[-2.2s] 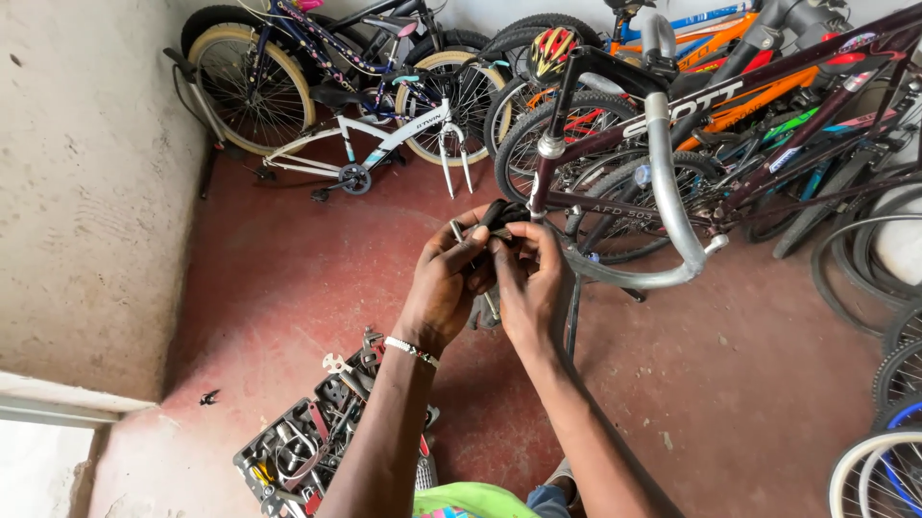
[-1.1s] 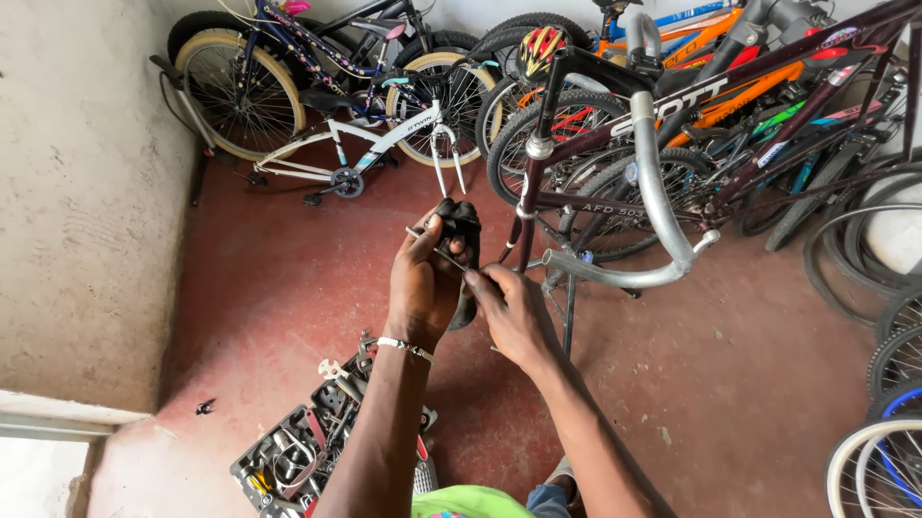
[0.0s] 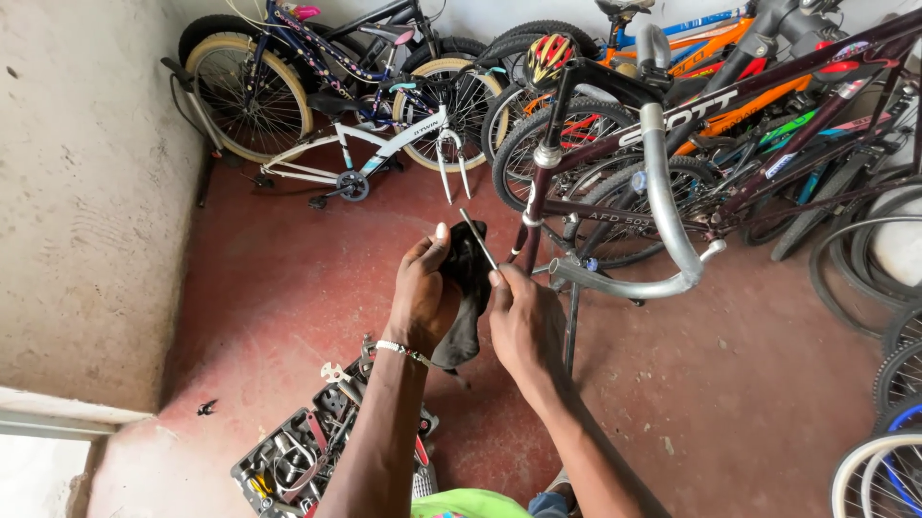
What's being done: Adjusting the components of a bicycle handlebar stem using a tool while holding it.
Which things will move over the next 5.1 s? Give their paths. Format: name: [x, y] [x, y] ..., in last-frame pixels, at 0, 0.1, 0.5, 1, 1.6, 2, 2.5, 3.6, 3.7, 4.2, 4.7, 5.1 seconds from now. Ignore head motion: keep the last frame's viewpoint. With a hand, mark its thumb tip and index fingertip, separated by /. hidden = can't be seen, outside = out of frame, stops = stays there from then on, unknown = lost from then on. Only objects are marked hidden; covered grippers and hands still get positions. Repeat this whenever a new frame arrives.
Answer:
dark cloth rag: [464, 295] [462, 293] [457, 289] [457, 293] [459, 299] [458, 268] [463, 290] [468, 313] [465, 314] [459, 301] stops
long steel stem bolt: [484, 248] [478, 251] [462, 262] [470, 262] [473, 262] [474, 251] [475, 260] [479, 250] [478, 251] [476, 246] [476, 249] [469, 258]
silver hex key: [485, 377] [481, 378] [466, 381] hidden hidden hidden [471, 381] hidden hidden hidden [494, 357] [488, 369]
left hand: [444, 231]/[457, 243] [449, 232]/[458, 244] [447, 238]/[451, 239] [458, 236]/[439, 253] [465, 235]/[444, 248] [451, 227]/[447, 241] [448, 230]/[443, 229] [454, 258]/[458, 256] [454, 241]/[465, 245] [460, 238]/[472, 243] [453, 237]/[466, 227] [457, 238]/[467, 237]
right hand: [496, 275]/[490, 285] [492, 271]/[483, 287] [474, 283]/[467, 299] [482, 282]/[475, 293] [485, 277]/[479, 300] [490, 277]/[480, 296] [492, 274]/[473, 296] [498, 275]/[482, 303] [494, 273]/[485, 301] [493, 268]/[483, 295] [490, 271]/[477, 297] [480, 274]/[466, 299]

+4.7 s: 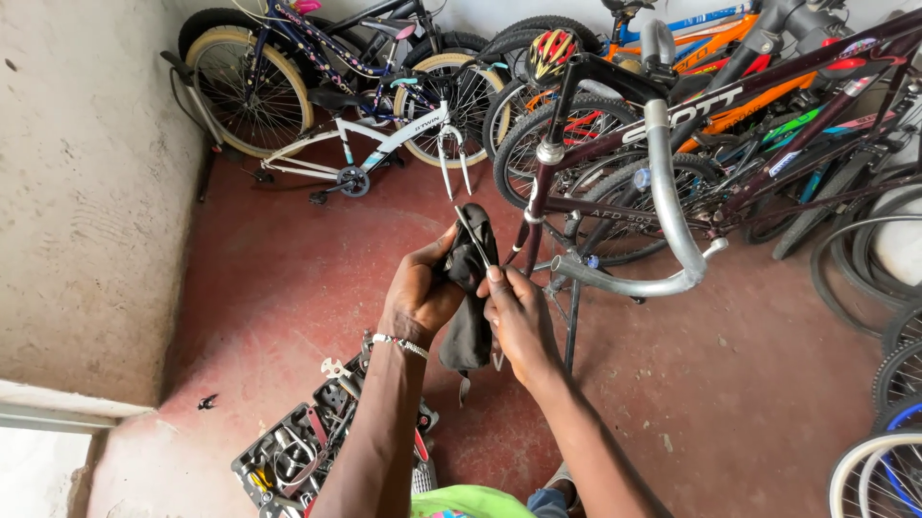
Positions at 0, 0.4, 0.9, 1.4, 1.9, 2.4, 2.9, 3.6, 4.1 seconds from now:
dark cloth rag: [467, 291] [462, 293] [462, 276] [465, 282] [452, 306] [463, 296] [459, 282] stops
long steel stem bolt: [480, 246] [472, 255] [470, 251] [468, 260] [454, 248] [448, 263] [444, 248] [456, 235] [451, 241]
left hand: [456, 234]/[470, 224] [460, 235]/[470, 234] [456, 231]/[469, 226] [448, 215]/[458, 231] [416, 227]/[427, 230] [417, 222]/[432, 234] [406, 219]/[418, 222] [421, 218]/[432, 217] [418, 222]/[428, 219]
right hand: [494, 268]/[480, 294] [483, 271]/[469, 297] [480, 270]/[473, 295] [492, 247]/[472, 284] [484, 283]/[480, 294] [496, 265]/[492, 281] [475, 267]/[485, 272] [485, 269]/[490, 275] [494, 244]/[495, 273]

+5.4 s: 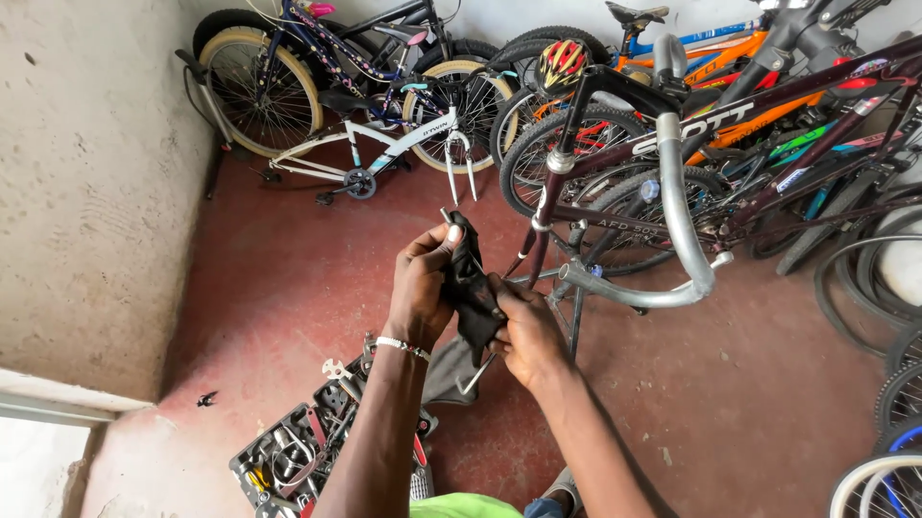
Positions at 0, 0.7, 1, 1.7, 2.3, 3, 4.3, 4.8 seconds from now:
dark cloth rag: [470, 299] [464, 289] [460, 288] [467, 291] [455, 260] [481, 286] [485, 294] [487, 301]
long steel stem bolt: [473, 262] [473, 253] [464, 242] [462, 245] [499, 227] [520, 266] [595, 231] [532, 240]
silver hex key: [480, 373] hidden hidden hidden [496, 283] [492, 320] [541, 269] [529, 271]
left hand: [457, 232]/[463, 229] [448, 246]/[456, 233] [447, 245]/[455, 223] [434, 225]/[450, 226] [451, 242]/[448, 211] [468, 239]/[466, 203] [447, 233]/[481, 245] [452, 223]/[478, 241]
right hand: [483, 271]/[483, 294] [495, 278]/[489, 302] [493, 273]/[481, 300] [495, 275]/[485, 299] [529, 247]/[523, 246] [493, 245]/[498, 231] [588, 222]/[553, 230] [561, 229]/[546, 232]

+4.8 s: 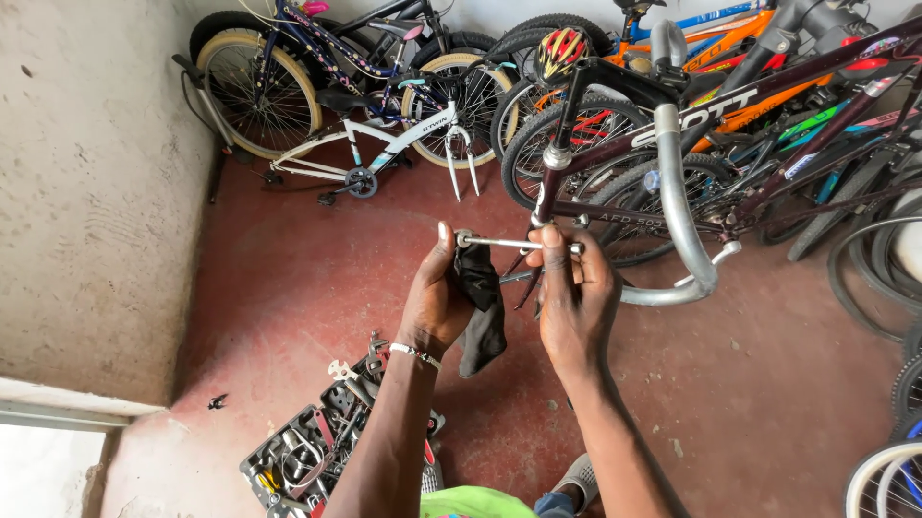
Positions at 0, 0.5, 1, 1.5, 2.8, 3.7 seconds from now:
dark cloth rag: [480, 305] [468, 291] [457, 288] [468, 299] [466, 302] [465, 308]
long steel stem bolt: [520, 245] [504, 247] [507, 252] [495, 252] [498, 263] [494, 265]
silver hex key: [519, 276] [506, 278] [494, 277] [496, 278] [497, 357] [494, 363]
small metal wedge nut: [462, 239] [460, 220] [466, 220] [467, 225] [461, 229] [461, 233]
left hand: [441, 226]/[469, 244] [445, 211]/[470, 217] [459, 215]/[474, 220] [460, 213]/[474, 226] [479, 244]/[477, 219] [480, 246]/[478, 219]
right hand: [549, 232]/[535, 236] [527, 260]/[519, 248] [514, 263]/[514, 254] [515, 266]/[508, 271] [532, 278]/[514, 295] [518, 287]/[509, 286]

